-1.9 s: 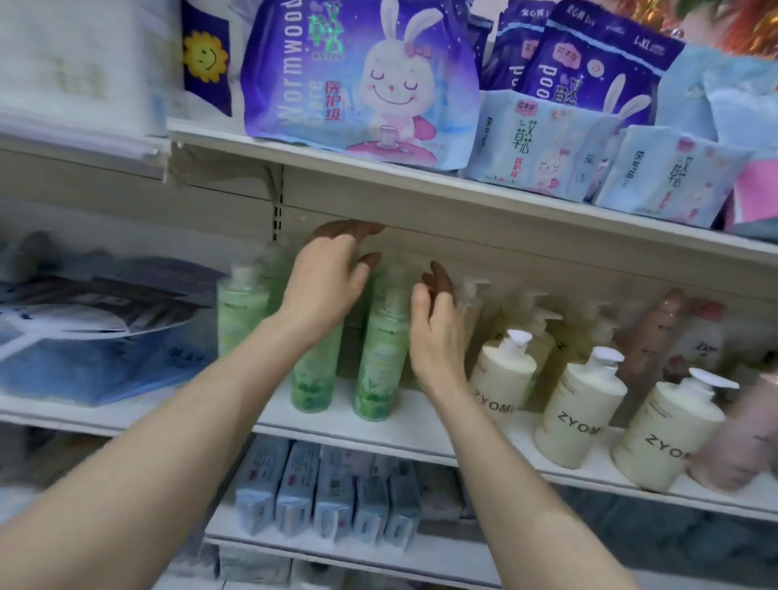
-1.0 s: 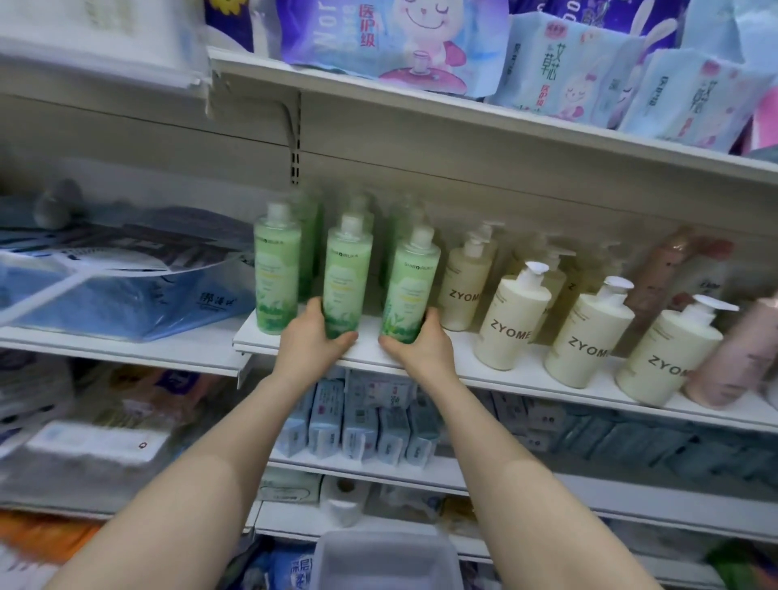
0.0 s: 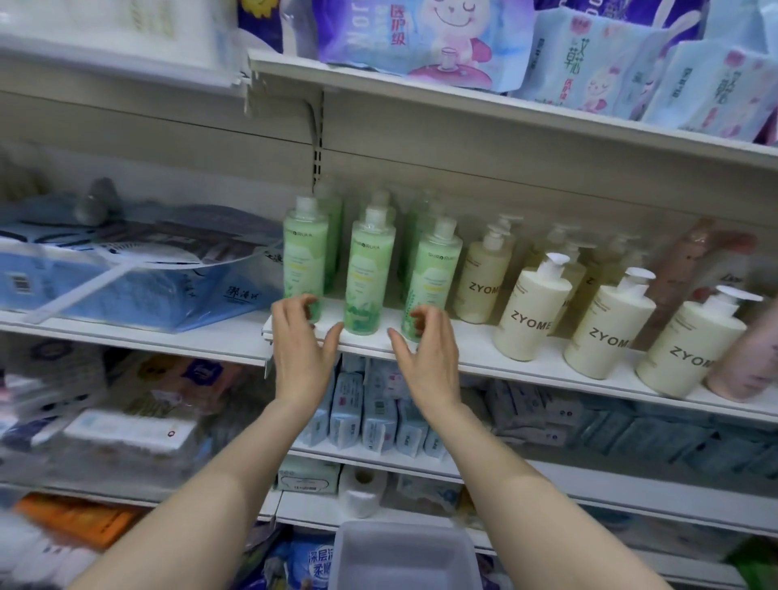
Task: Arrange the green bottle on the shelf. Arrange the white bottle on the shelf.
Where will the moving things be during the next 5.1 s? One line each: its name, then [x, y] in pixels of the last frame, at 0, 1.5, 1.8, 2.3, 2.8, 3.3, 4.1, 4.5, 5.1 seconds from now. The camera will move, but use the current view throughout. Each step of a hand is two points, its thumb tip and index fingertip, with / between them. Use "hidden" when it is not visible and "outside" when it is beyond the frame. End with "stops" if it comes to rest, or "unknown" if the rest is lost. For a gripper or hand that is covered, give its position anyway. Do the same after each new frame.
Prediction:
green bottle: [368, 271] [361, 270] [359, 270] [347, 267] stops
green bottle: [433, 275] [430, 278] [430, 278] [465, 276] stops
white ZYOME pump bottle: [534, 309] [534, 309] [534, 309] [534, 309] [534, 309] [534, 309] [531, 308] [503, 305] [493, 303]
left hand: [338, 324]/[313, 297] [375, 320]/[347, 302] [374, 321]/[346, 299] [444, 291]/[440, 261] [497, 243]/[487, 241] [479, 259]/[473, 252] [508, 338]/[508, 308] [483, 340]/[479, 306] [478, 342]/[468, 307]
right hand: [393, 332]/[413, 315] [404, 333]/[433, 316] [402, 333]/[429, 316] [486, 284]/[484, 260] [526, 228]/[517, 216] [506, 229]/[503, 248] [519, 338]/[534, 319] [495, 339]/[506, 312] [490, 338]/[499, 306]

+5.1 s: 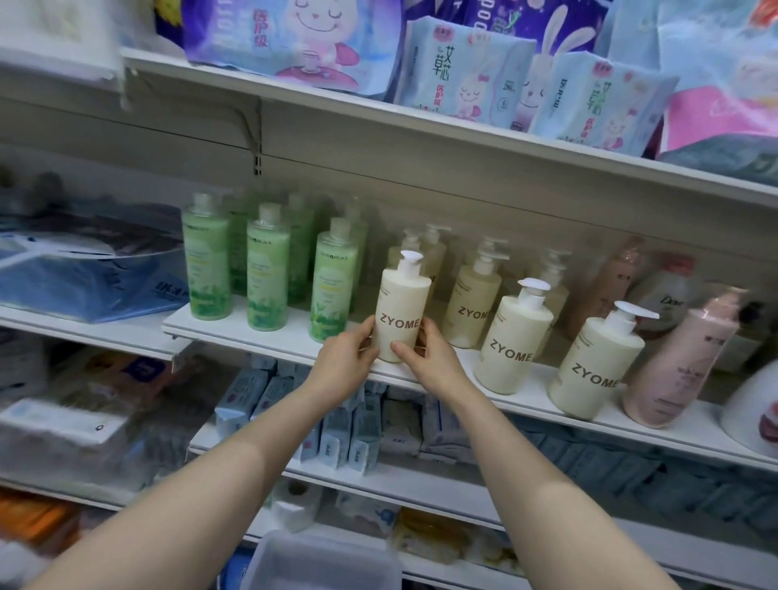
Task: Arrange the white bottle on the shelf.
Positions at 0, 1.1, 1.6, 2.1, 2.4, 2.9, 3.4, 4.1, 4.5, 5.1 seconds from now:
white ZYOME pump bottle: [433, 254] [433, 254] [429, 264] [414, 251] [416, 252] [413, 247] stops
left hand: [377, 346]/[375, 312] [410, 220]/[406, 233] [432, 208]/[426, 229] [415, 218]/[402, 220] [415, 221]/[414, 237] [415, 228]/[406, 245] [379, 265]/[388, 286] [399, 333]/[388, 307] [392, 348]/[374, 308] [498, 364]/[483, 316]
right hand: [391, 344]/[410, 313] [457, 253]/[459, 223] [443, 227]/[438, 230] [414, 231]/[424, 226] [421, 241]/[423, 243] [432, 257]/[416, 262] [427, 330]/[414, 313] [395, 348]/[411, 320] [398, 356]/[416, 322] [511, 342]/[554, 306]

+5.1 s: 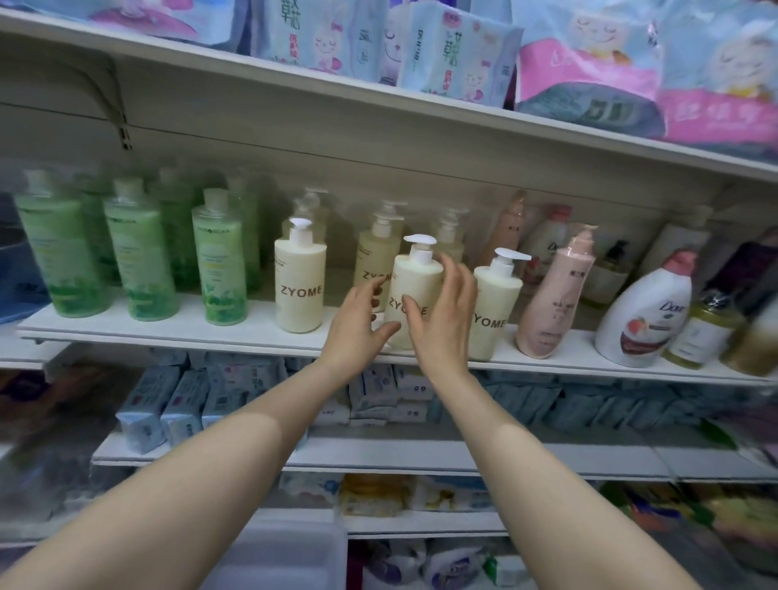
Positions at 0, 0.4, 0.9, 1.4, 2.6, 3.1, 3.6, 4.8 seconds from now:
white ZYOME pump bottle: [413, 294] [409, 292] [378, 289] stops
left hand: [399, 321]/[382, 277] [405, 333]/[395, 294] [382, 334]/[357, 297] [383, 332]/[360, 297] [354, 224]/[389, 249] [354, 227]/[383, 246] [365, 175]/[361, 187] [376, 197]/[379, 207]
right hand: [408, 298]/[443, 259] [393, 323]/[427, 299] [372, 323]/[389, 293] [372, 325]/[386, 293] [406, 243]/[392, 264] [404, 248]/[383, 268] [411, 200]/[407, 208] [401, 192]/[376, 219]

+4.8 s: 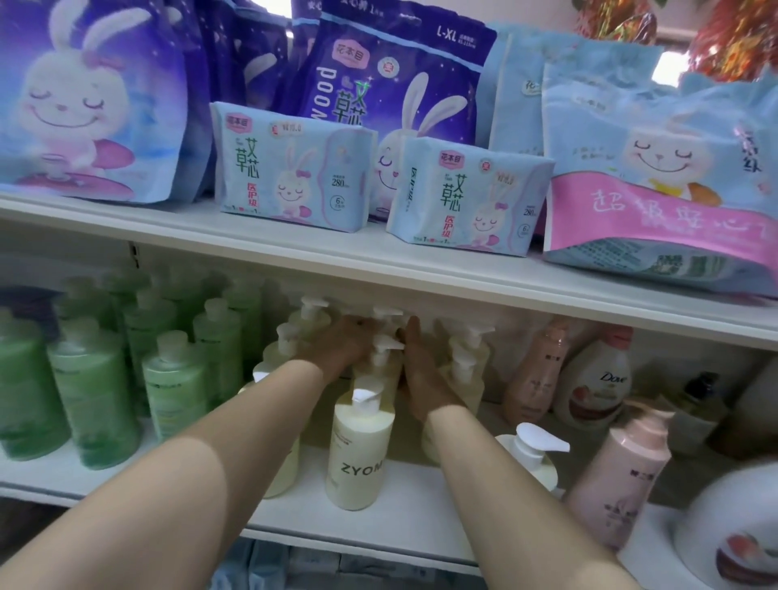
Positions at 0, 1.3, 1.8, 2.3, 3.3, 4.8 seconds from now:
white ZYOME pump bottle: [360, 453] [360, 445] [358, 446] [370, 465] stops
white ZYOME pump bottle: [528, 466] [528, 466] [528, 466] [528, 466] [446, 448] [448, 450]
left hand: [377, 319]/[380, 331] [343, 482]/[340, 437] [342, 492]/[337, 443] [425, 555]/[407, 497] [447, 522]/[426, 458] [442, 519]/[421, 464]
right hand: [409, 312]/[382, 333] [340, 496]/[373, 440] [347, 503]/[373, 445] [475, 552]/[488, 533] [446, 516]/[464, 455] [447, 522]/[456, 456]

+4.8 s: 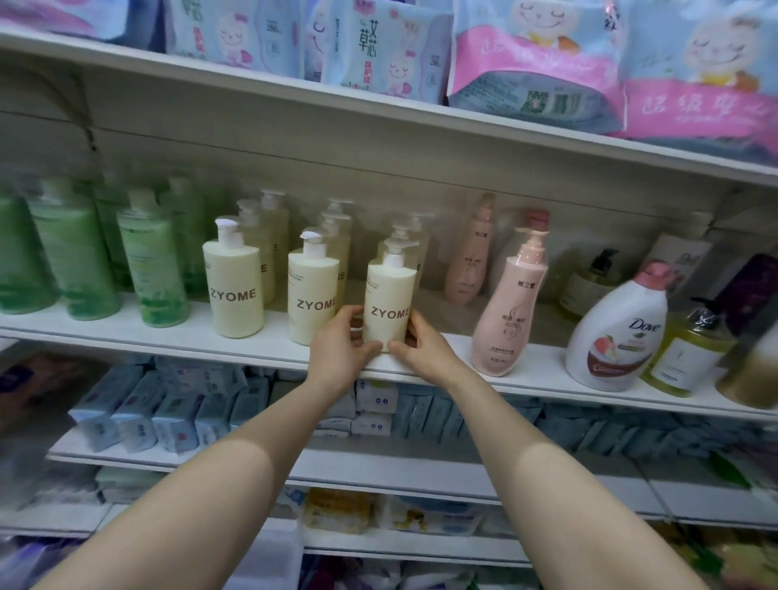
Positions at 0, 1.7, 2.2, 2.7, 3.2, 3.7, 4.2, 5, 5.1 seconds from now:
white ZYOME pump bottle: [417, 238] hidden [400, 238] [396, 238] [392, 230] stops

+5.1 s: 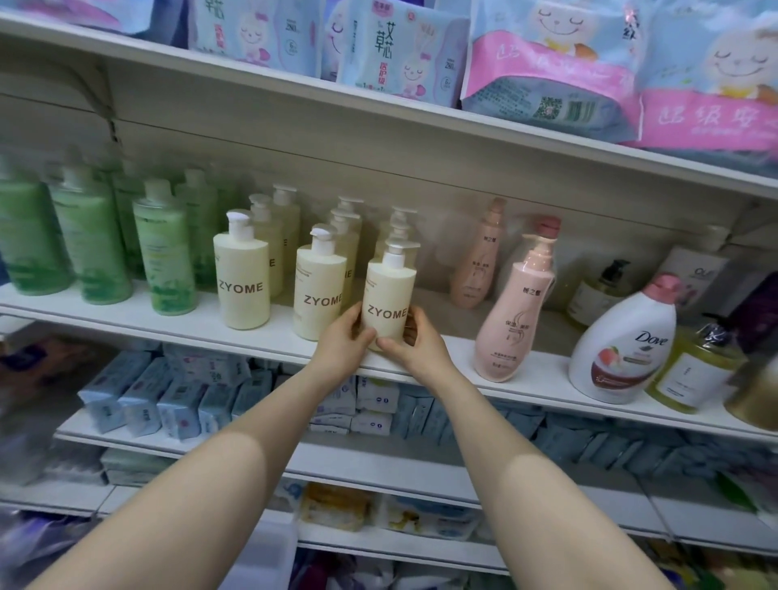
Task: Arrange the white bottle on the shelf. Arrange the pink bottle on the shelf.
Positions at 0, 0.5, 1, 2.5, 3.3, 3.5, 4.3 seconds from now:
pink pump bottle: [514, 313] [514, 313] [503, 310] [454, 290] [460, 292] [460, 296] [465, 300]
left hand: [372, 331]/[371, 302] [389, 353]/[384, 323] [487, 358]/[475, 322] [448, 344]/[435, 310] [447, 345]/[440, 314] [443, 310]/[432, 284] [478, 205]/[470, 216]
right hand: [372, 342]/[397, 306] [422, 355]/[432, 321] [506, 367]/[532, 334] [461, 351]/[466, 320] [464, 357]/[468, 325] [488, 330]/[481, 300] [491, 227]/[490, 226]

